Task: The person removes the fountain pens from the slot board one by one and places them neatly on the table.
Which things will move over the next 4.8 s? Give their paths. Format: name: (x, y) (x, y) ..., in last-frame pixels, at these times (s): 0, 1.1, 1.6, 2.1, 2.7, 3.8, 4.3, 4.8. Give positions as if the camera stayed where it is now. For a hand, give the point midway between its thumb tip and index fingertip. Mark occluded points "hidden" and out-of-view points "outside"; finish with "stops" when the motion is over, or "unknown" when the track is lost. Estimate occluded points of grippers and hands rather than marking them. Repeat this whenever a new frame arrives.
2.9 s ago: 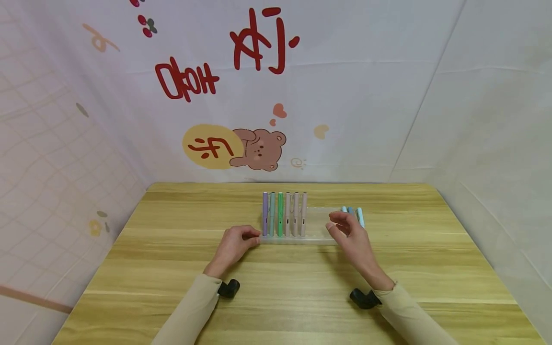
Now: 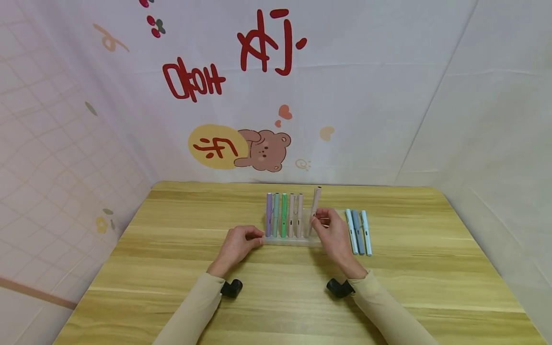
beige fountain pen: (314, 211) (337, 210) (349, 209) (358, 210) (369, 210) (378, 217) (379, 225) (376, 229)
right hand: (314, 216) (338, 215) (349, 214) (359, 215) (370, 215) (380, 222) (381, 228) (380, 232)

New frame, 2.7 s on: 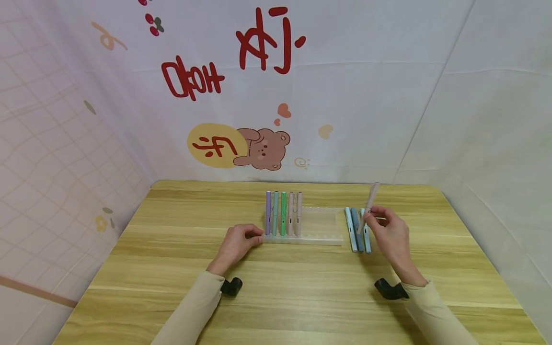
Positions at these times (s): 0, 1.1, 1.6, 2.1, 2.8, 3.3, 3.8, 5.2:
beige fountain pen: (368, 208) (374, 216) (376, 223) (373, 226) (372, 227) (375, 228) (373, 230) (370, 230)
right hand: (369, 213) (379, 220) (380, 226) (379, 230) (376, 232) (375, 233) (376, 234) (378, 225)

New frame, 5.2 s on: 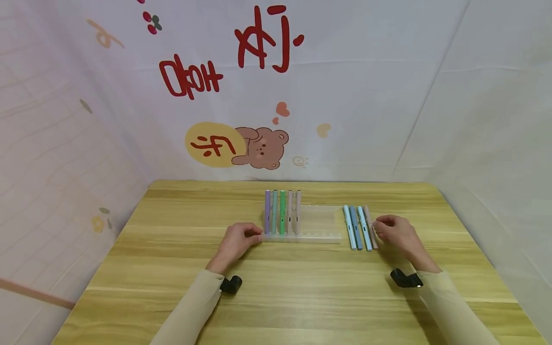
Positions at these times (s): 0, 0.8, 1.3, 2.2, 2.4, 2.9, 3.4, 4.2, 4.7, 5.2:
beige fountain pen: (298, 213) (298, 213) (298, 213) (298, 213) (298, 213) (298, 213) (298, 211) (300, 209) (302, 208) (313, 208)
right hand: (377, 223) (359, 214) (334, 218) (311, 220) (308, 219) (301, 217) (299, 217) (301, 212) (303, 212) (314, 212)

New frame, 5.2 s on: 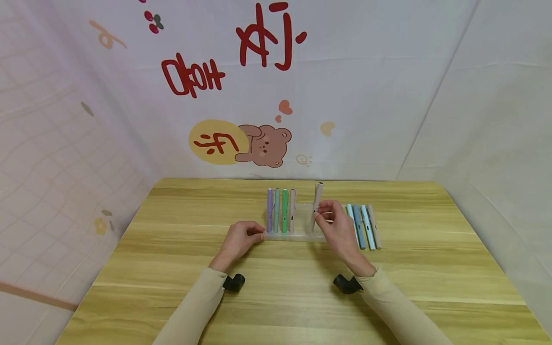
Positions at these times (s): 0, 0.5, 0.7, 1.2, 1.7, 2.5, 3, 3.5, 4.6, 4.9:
beige fountain pen: (316, 207) (327, 205) (333, 205) (348, 208) (364, 216) (379, 216) (386, 217) (388, 220) (387, 226) (386, 226)
right hand: (317, 211) (329, 210) (335, 211) (351, 213) (367, 221) (382, 220) (390, 220) (392, 222) (392, 226) (389, 227)

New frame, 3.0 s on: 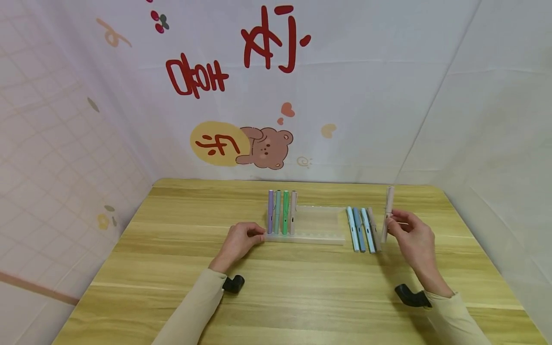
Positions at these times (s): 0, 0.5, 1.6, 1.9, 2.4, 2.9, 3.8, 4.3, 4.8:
beige fountain pen: (388, 214) (390, 217) (388, 222) (387, 223) (386, 226) (384, 228) stops
right hand: (392, 216) (394, 218) (393, 223) (390, 223) (388, 226) (388, 230) stops

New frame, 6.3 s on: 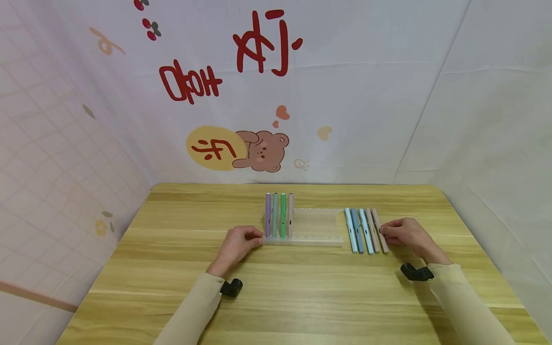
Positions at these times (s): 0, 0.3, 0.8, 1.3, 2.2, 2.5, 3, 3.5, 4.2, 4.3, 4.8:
right hand: (384, 231) (384, 232) (386, 231) (386, 218) (330, 223) (316, 223) (301, 220) (294, 221) stops

